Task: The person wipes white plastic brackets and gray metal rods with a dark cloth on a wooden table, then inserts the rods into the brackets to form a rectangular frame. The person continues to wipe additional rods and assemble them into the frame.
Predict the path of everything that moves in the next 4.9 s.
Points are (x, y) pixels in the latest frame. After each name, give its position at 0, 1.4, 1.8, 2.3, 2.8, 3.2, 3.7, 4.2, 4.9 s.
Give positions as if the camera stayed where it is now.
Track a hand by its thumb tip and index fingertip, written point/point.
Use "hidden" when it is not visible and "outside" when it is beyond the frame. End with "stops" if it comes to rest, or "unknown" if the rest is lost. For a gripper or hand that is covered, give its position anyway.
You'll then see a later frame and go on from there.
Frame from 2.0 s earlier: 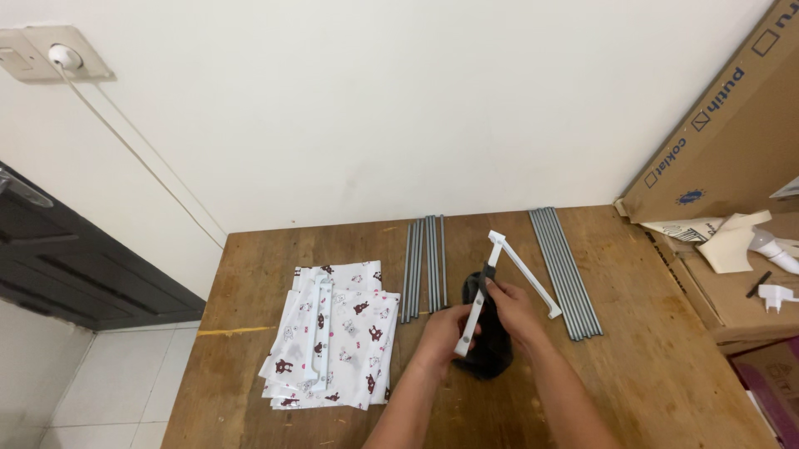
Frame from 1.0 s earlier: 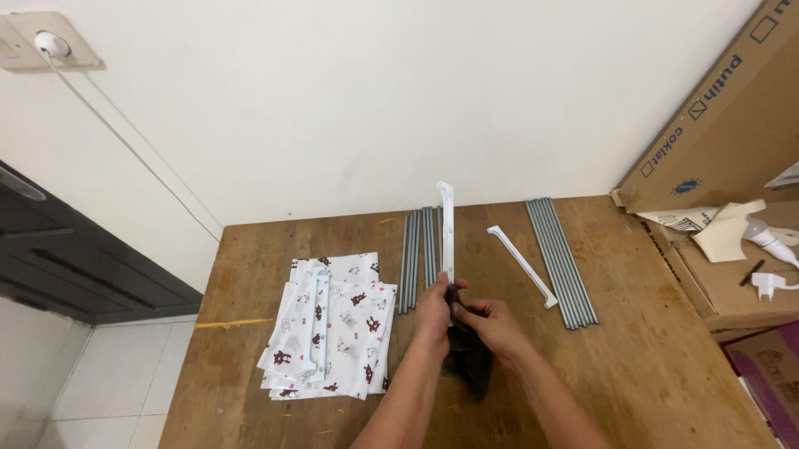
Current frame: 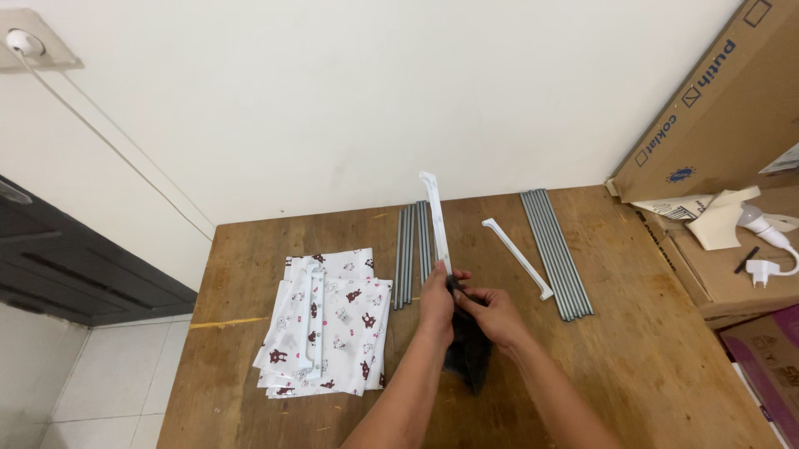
dark cloth: (467, 347) (451, 331) (451, 331) (451, 331) (451, 331) (451, 331) (451, 331) (451, 331) (466, 334)
white plastic bracket: (439, 237) (492, 259) (504, 237) (506, 228) (483, 245) stops
gray metal rod: (435, 242) (435, 242) (435, 242) (435, 242) (435, 242) (434, 242) (433, 244) (416, 250) (419, 269)
left hand: (437, 263)/(458, 274) (494, 291)/(490, 295) (500, 281)/(491, 284) (480, 263)/(475, 265) (424, 288)/(424, 288) (428, 289)/(428, 289) (432, 290)/(434, 290) (435, 286)/(436, 291) (421, 304)/(428, 312)
right hand: (457, 294)/(450, 297) (536, 297)/(538, 287) (526, 292)/(528, 285) (497, 285)/(499, 280) (439, 293)/(450, 287) (438, 288)/(447, 295) (434, 293)/(446, 296) (435, 314)/(444, 300) (494, 336)/(499, 330)

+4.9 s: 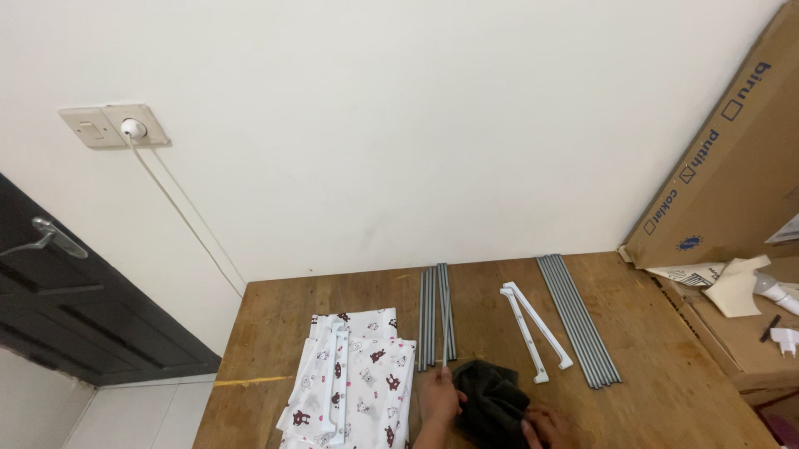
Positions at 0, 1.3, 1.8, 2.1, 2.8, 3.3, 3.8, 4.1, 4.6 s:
dark cloth: (492, 402) (507, 351) (480, 376) (488, 361) (487, 363) (494, 360) (502, 355) (496, 359) (501, 355)
gray metal rod: (444, 331) (501, 363) (493, 338) (505, 357) (509, 358) (507, 341) (524, 358) (513, 356) (525, 359)
left hand: (446, 367)/(452, 376) (482, 377)/(480, 410) (482, 359)/(490, 385) (502, 366)/(507, 401) (506, 359)/(508, 394) (492, 353)/(492, 389) (513, 378)/(502, 407) (503, 356)/(505, 392) (514, 380)/(507, 414)
right hand: (522, 404)/(526, 398) (556, 290)/(531, 299) (494, 323)/(489, 341) (511, 302)/(509, 317) (524, 310)/(504, 326) (520, 308)/(494, 320) (541, 301)/(528, 317) (517, 315)/(513, 336) (540, 298)/(531, 316)

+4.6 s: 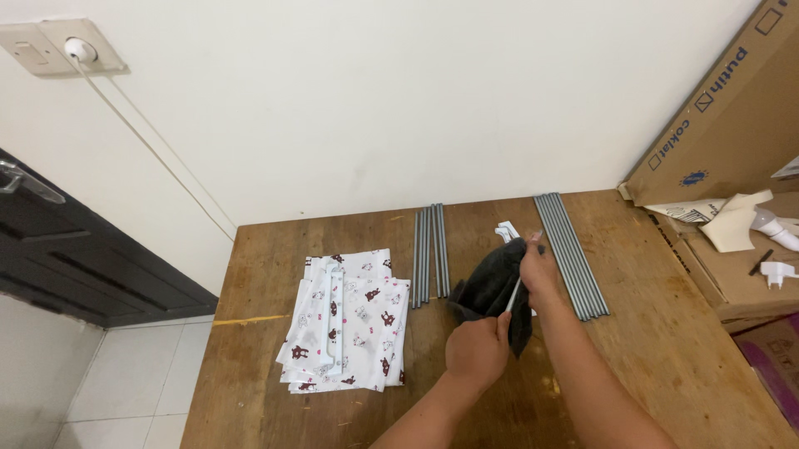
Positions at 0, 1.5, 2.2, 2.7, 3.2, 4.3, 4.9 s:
dark cloth: (492, 291) (469, 348) (471, 348) (483, 289) (469, 297) (486, 308) (473, 331)
gray metal rod: (516, 293) (429, 260) (410, 212) (499, 289) (482, 289) (502, 290) (470, 283)
left hand: (504, 314)/(496, 345) (433, 251)/(435, 258) (419, 231)/(423, 229) (489, 306)/(492, 296) (478, 289)/(480, 299) (465, 261)/(461, 270) (459, 246)/(460, 254)
right hand: (533, 234)/(523, 253) (455, 299)/(449, 318) (480, 288)/(463, 302) (520, 242)/(502, 253) (482, 261)/(474, 279) (493, 262)/(483, 280) (472, 284)/(463, 297)

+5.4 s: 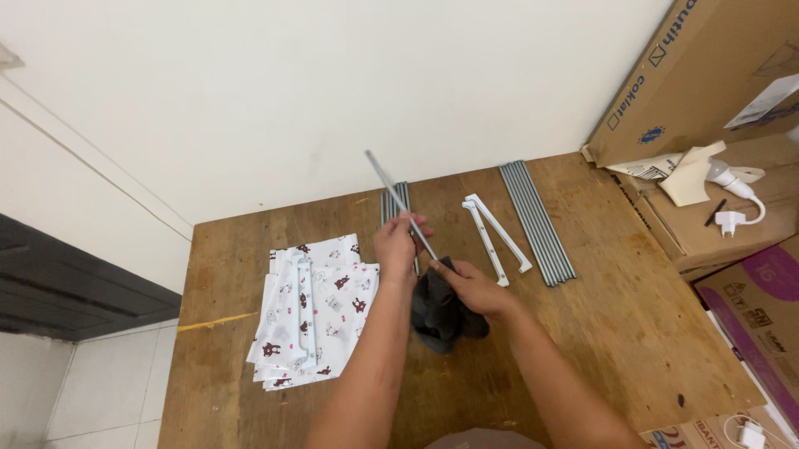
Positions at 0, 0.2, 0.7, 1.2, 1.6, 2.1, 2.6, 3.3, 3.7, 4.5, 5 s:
dark cloth: (442, 311) (456, 307) (445, 269) (450, 266) (447, 278) (463, 267) (441, 291) (462, 333) stops
white plastic bracket: (487, 242) (487, 242) (487, 242) (487, 242) (487, 242) (487, 242) (487, 242) (487, 242) (489, 189) (516, 196) (508, 197)
gray metal rod: (404, 212) (390, 220) (458, 272) (460, 285) (456, 279) (470, 286) (459, 312) (426, 287) (423, 279) (415, 272) (414, 275)
left hand: (405, 213)/(418, 219) (390, 217)/(395, 222) (457, 282)/(454, 266) (463, 293)/(459, 280) (457, 281)/(453, 272) (470, 296)/(470, 287) (462, 300)/(461, 296) (439, 279)/(434, 281) (445, 277)/(437, 281) (447, 267)/(432, 273) (448, 269)/(432, 274)
right hand: (439, 266)/(435, 283) (466, 251)/(450, 267) (464, 225)/(454, 240) (479, 222)/(469, 234) (461, 243)/(451, 261) (501, 225)/(494, 238) (475, 269)/(458, 293) (491, 274)/(503, 277) (493, 279)/(507, 276) (514, 242)/(507, 249) (509, 237)/(499, 250)

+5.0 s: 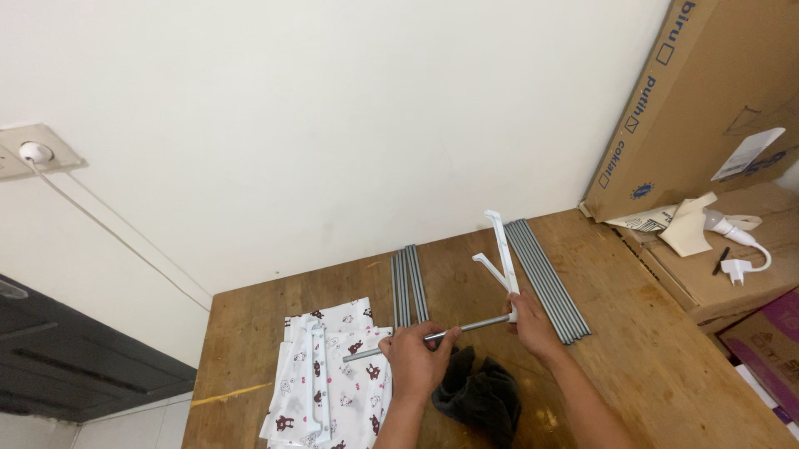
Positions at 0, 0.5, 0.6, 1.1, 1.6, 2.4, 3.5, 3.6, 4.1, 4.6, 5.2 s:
dark cloth: (478, 397) (478, 397) (478, 397) (478, 397) (478, 397) (478, 397) (468, 386) (467, 391) (458, 370) (467, 363) (488, 348)
white plastic bracket: (507, 264) (490, 260) (491, 263) (547, 290) (543, 294) (529, 291) stops
gray metal rod: (427, 338) (424, 339) (425, 344) (490, 351) (495, 346) (496, 338) stops
gray metal rod: (422, 291) (422, 291) (422, 291) (422, 291) (422, 291) (421, 286) (462, 307) (458, 309) (440, 294) (418, 278) (433, 257)
left hand: (458, 330)/(443, 335) (460, 334)/(444, 338) (459, 337)/(445, 341) (459, 362)/(449, 340) (445, 363)/(440, 354) (427, 339)/(426, 338) (459, 385)/(410, 350) (452, 381)/(413, 361) (434, 348)/(434, 346) (450, 297)/(449, 305) (434, 287)/(426, 290)
right hand: (515, 294)/(507, 307) (502, 296)/(497, 307) (501, 300)/(497, 312) (557, 328)/(549, 324) (556, 326)/(564, 322) (430, 329)/(441, 330) (485, 350)/(487, 353) (480, 344)/(481, 347) (461, 334)/(454, 338) (471, 325)/(465, 322) (503, 316)/(506, 315)

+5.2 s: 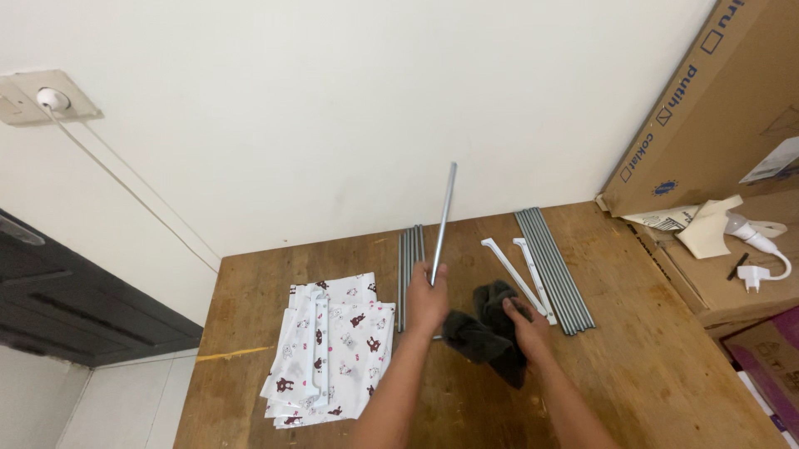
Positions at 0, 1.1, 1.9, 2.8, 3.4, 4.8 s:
dark cloth: (488, 332) (462, 285) (457, 310) (469, 300) (469, 304) (459, 358)
gray metal rod: (442, 237) (473, 255) (467, 273) (478, 289) (476, 283) (443, 265)
left hand: (440, 267)/(432, 269) (463, 280)/(477, 292) (463, 295)/(469, 313) (467, 301)/(476, 327) (469, 289)/(479, 313) (448, 276)/(456, 277)
right hand: (507, 301)/(510, 301) (475, 253)/(479, 237) (465, 260)/(467, 270) (484, 253)/(478, 268) (473, 262)/(468, 281) (456, 300)/(444, 301)

